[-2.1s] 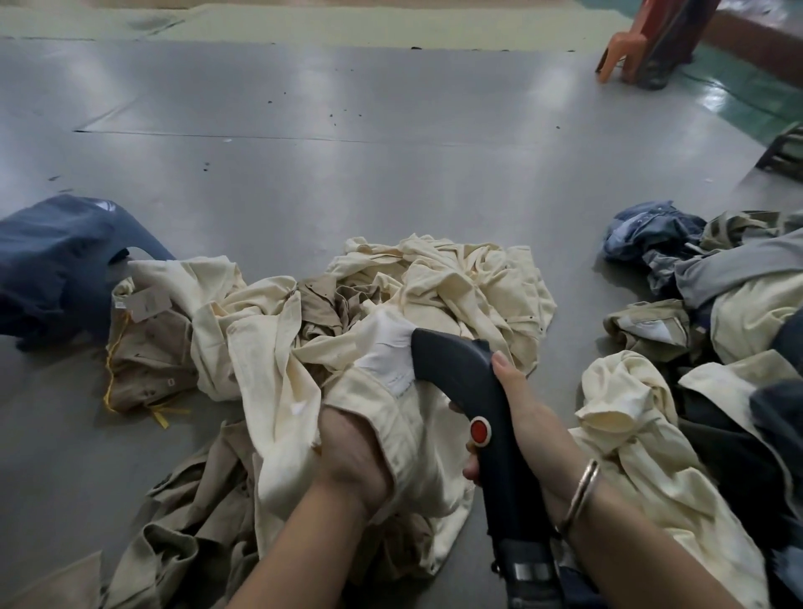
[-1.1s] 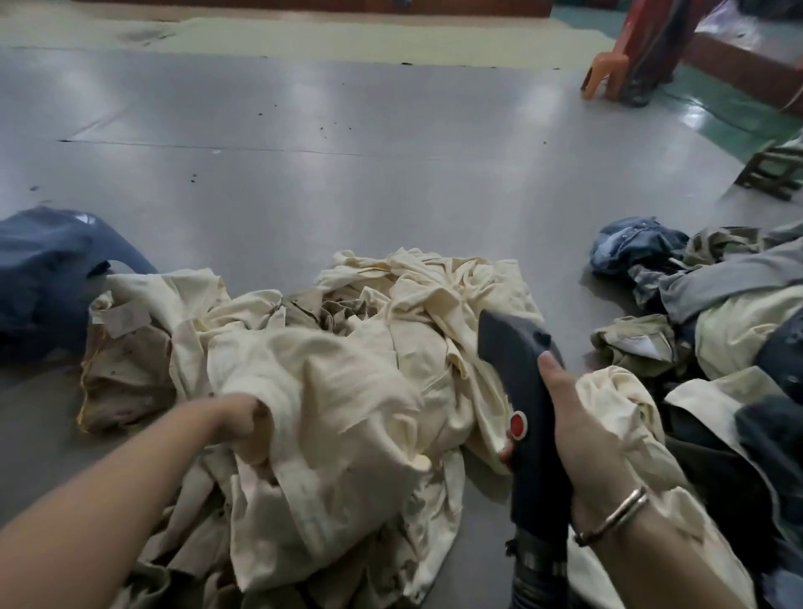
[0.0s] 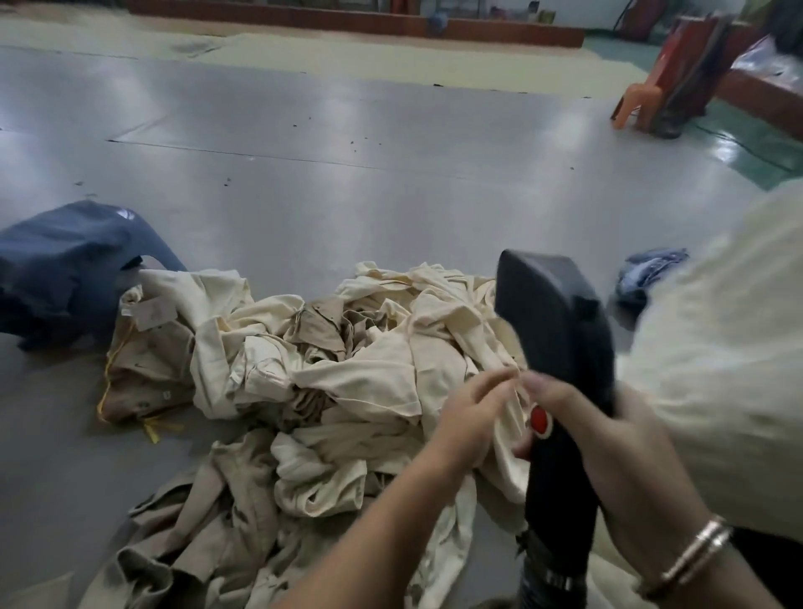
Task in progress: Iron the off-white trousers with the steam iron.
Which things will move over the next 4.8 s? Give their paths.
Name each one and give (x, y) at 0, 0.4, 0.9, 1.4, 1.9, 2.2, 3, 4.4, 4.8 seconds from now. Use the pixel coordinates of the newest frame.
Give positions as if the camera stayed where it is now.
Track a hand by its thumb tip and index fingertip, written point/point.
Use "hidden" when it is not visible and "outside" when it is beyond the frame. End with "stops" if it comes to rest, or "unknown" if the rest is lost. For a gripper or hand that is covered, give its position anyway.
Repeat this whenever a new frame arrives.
black handheld steam iron: (571, 364) (484, 403) (464, 401) (455, 400) (459, 381) (362, 379) (502, 390) (428, 409) (395, 429)
off-white trousers: (715, 377) (630, 463) stops
off-white trousers: (339, 377) (355, 371) (339, 427) (283, 430) (321, 430) (294, 418) (359, 413) (366, 422) (356, 430)
left hand: (504, 387)/(512, 389) (379, 396)/(375, 364) (306, 449)/(300, 450) (418, 431)/(434, 420) (262, 447)/(233, 423) (276, 423)/(232, 391) (327, 419)/(303, 408) (331, 473)/(310, 439) (307, 464)/(314, 412)
right hand: (501, 392)/(514, 398) (447, 409)/(462, 416) (432, 415)/(451, 422) (409, 432)/(416, 413) (430, 411)/(433, 396) (341, 408)/(358, 394) (469, 418)/(474, 423) (410, 434)/(416, 433) (384, 460)/(388, 445)

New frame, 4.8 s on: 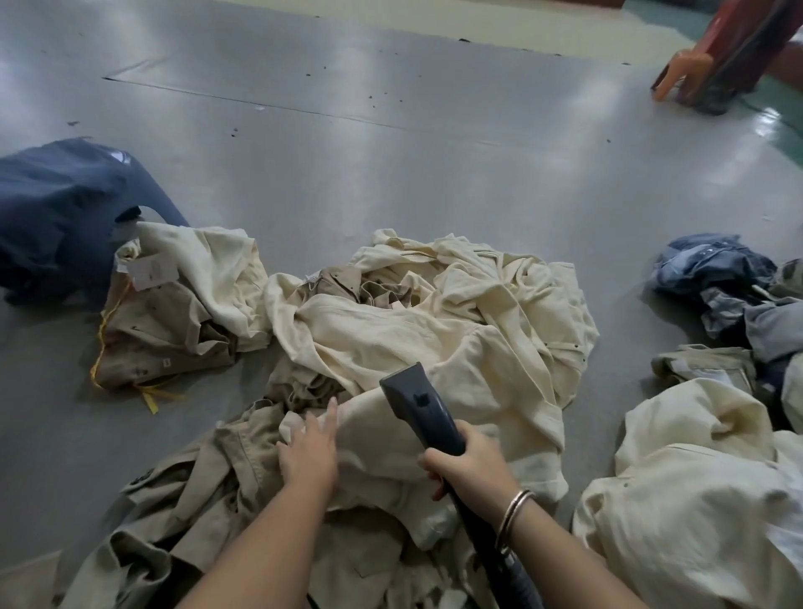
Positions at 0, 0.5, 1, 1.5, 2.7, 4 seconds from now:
black handheld steam iron: (433, 427) (465, 386) (474, 371) (532, 247) (563, 365) (554, 376)
off-white trousers: (389, 427) (377, 425) (404, 409) (365, 408) (468, 458) (452, 485)
left hand: (321, 450)/(331, 394) (366, 368)/(379, 380) (373, 301)/(441, 320) (286, 306)/(424, 341) (468, 415)/(504, 367) (464, 363)/(486, 376)
right hand: (420, 463)/(424, 445) (435, 421)/(445, 409) (443, 409)/(451, 373) (497, 266)/(480, 266) (526, 424)/(530, 406) (493, 422)/(504, 393)

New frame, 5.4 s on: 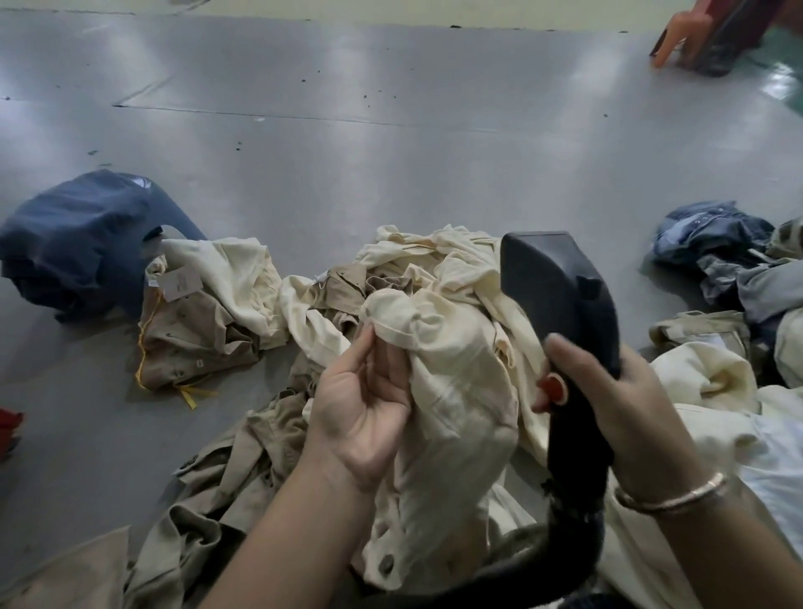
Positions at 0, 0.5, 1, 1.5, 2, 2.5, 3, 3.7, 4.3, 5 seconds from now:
black handheld steam iron: (577, 345) (512, 396) (568, 350) (623, 331) (632, 308) (617, 327) (601, 401) (548, 414) (541, 414) (515, 362)
off-white trousers: (445, 421) (442, 438) (467, 478) (474, 407) (476, 367) (455, 412) (432, 429) (430, 439) (439, 447) (451, 469)
left hand: (379, 322)/(405, 307) (377, 328)/(393, 299) (457, 379)/(513, 347) (480, 397)/(488, 419) (505, 404)/(446, 376) (400, 362)/(416, 341) (395, 329)/(401, 334) (389, 342)/(385, 362) (398, 351)/(394, 373) (466, 373)/(447, 386)
right hand: (546, 343)/(539, 369) (526, 364)/(510, 434) (499, 383)/(512, 346) (564, 357)/(568, 348) (573, 345)/(598, 371) (562, 361)/(568, 360) (653, 416)/(555, 368) (563, 407)/(523, 418) (544, 401)/(516, 428) (469, 402)/(524, 297)

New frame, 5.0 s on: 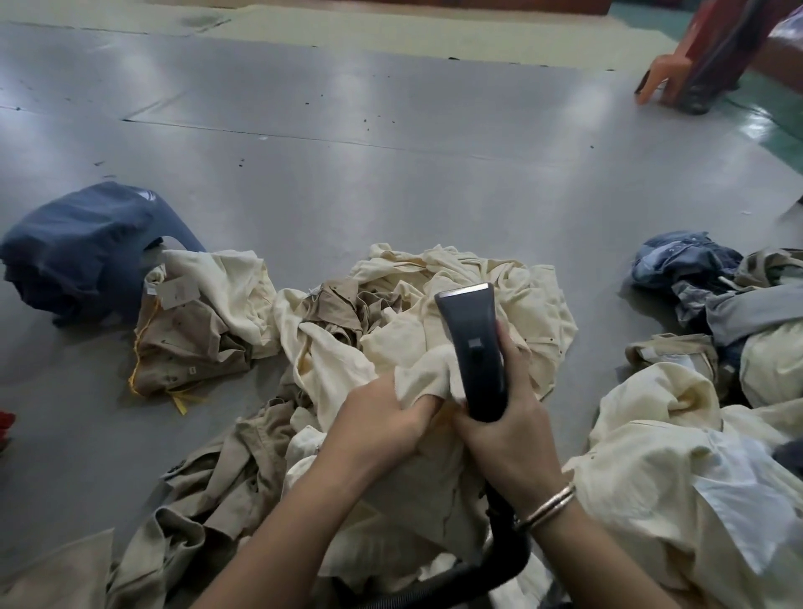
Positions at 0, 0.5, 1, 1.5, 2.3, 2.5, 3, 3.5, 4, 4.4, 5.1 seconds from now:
black handheld steam iron: (479, 370) (539, 346) (542, 341) (554, 363) (504, 385) (488, 383) (508, 379) (477, 370) (502, 355) (487, 365) (507, 388)
off-white trousers: (420, 465) (427, 460) (412, 458) (379, 438) (364, 402) (362, 396) (364, 410) (394, 414) (405, 424) (410, 436) (418, 433)
left hand: (438, 380)/(422, 391) (420, 392)/(436, 419) (385, 427)/(414, 358) (335, 351)/(362, 344) (315, 369)/(288, 382) (331, 345)/(338, 353) (340, 325)/(381, 353) (403, 387)/(419, 394) (434, 372)/(443, 382) (425, 387)/(449, 400) (399, 355)/(421, 392)
right hand: (439, 406)/(488, 313) (499, 397)/(500, 361) (485, 374)/(519, 318) (504, 382)/(535, 335) (466, 411)/(492, 347) (452, 410)/(482, 339) (460, 405)/(496, 336) (425, 400)/(477, 322) (464, 400)/(470, 351) (446, 384)/(469, 332) (484, 380)/(477, 369)

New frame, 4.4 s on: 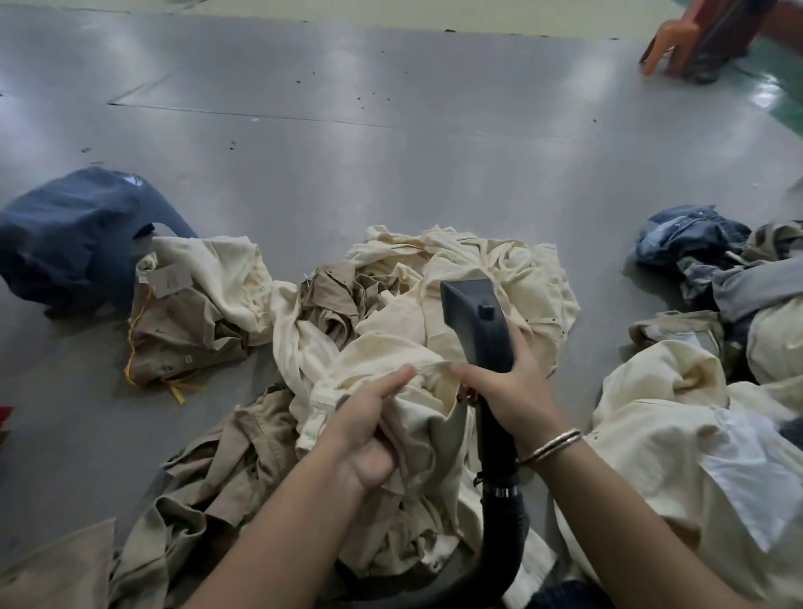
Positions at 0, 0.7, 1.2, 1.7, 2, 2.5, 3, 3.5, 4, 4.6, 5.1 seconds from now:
black handheld steam iron: (487, 345) (508, 368) (528, 353) (500, 376) (545, 348) (538, 343) (564, 339) (525, 347) (454, 423) (460, 417) (481, 436)
off-white trousers: (408, 421) (416, 417) (423, 415) (402, 423) (396, 445) (435, 443) (439, 428) (424, 437) (380, 432) (390, 438) (378, 437)
left hand: (422, 369)/(448, 383) (395, 337)/(419, 375) (445, 359)/(454, 386) (374, 363)/(400, 365) (392, 363)/(414, 377) (445, 418)/(479, 412) (440, 367)/(471, 380) (426, 349)/(447, 377) (329, 314)/(373, 331) (343, 320)/(384, 339) (357, 315)/(392, 340)
right hand: (445, 366)/(468, 312) (483, 360)/(477, 349) (463, 387)/(513, 300) (469, 438)/(475, 332) (483, 376)/(532, 309) (487, 378)/(539, 295) (517, 372)/(520, 354) (474, 387)/(491, 330) (453, 414)/(426, 374) (458, 401)/(429, 382) (477, 404)/(447, 416)

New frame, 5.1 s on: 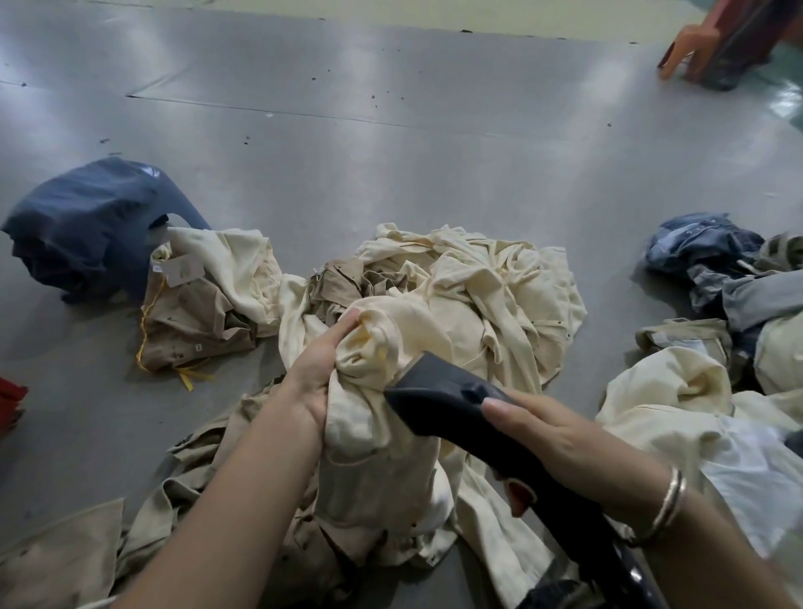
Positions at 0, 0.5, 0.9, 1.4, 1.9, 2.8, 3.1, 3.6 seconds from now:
black handheld steam iron: (483, 427) (477, 425) (493, 402) (478, 414) (505, 330) (527, 332) (545, 332) (453, 394)
off-white trousers: (383, 427) (377, 427) (374, 425) (372, 425) (416, 437) (422, 432) (403, 432) (395, 440)
left hand: (366, 308)/(399, 333) (368, 309)/(401, 328) (363, 306)/(392, 325) (362, 308)/(398, 334) (442, 342)/(453, 357) (451, 365)/(468, 375) (391, 340)/(416, 364) (383, 325)/(401, 342)
right hand: (480, 396)/(451, 407) (474, 399)/(444, 408) (496, 377)/(465, 399) (477, 394)/(449, 405) (452, 361)/(501, 289) (487, 371)/(484, 346) (518, 321)/(517, 301) (451, 362)/(432, 378)

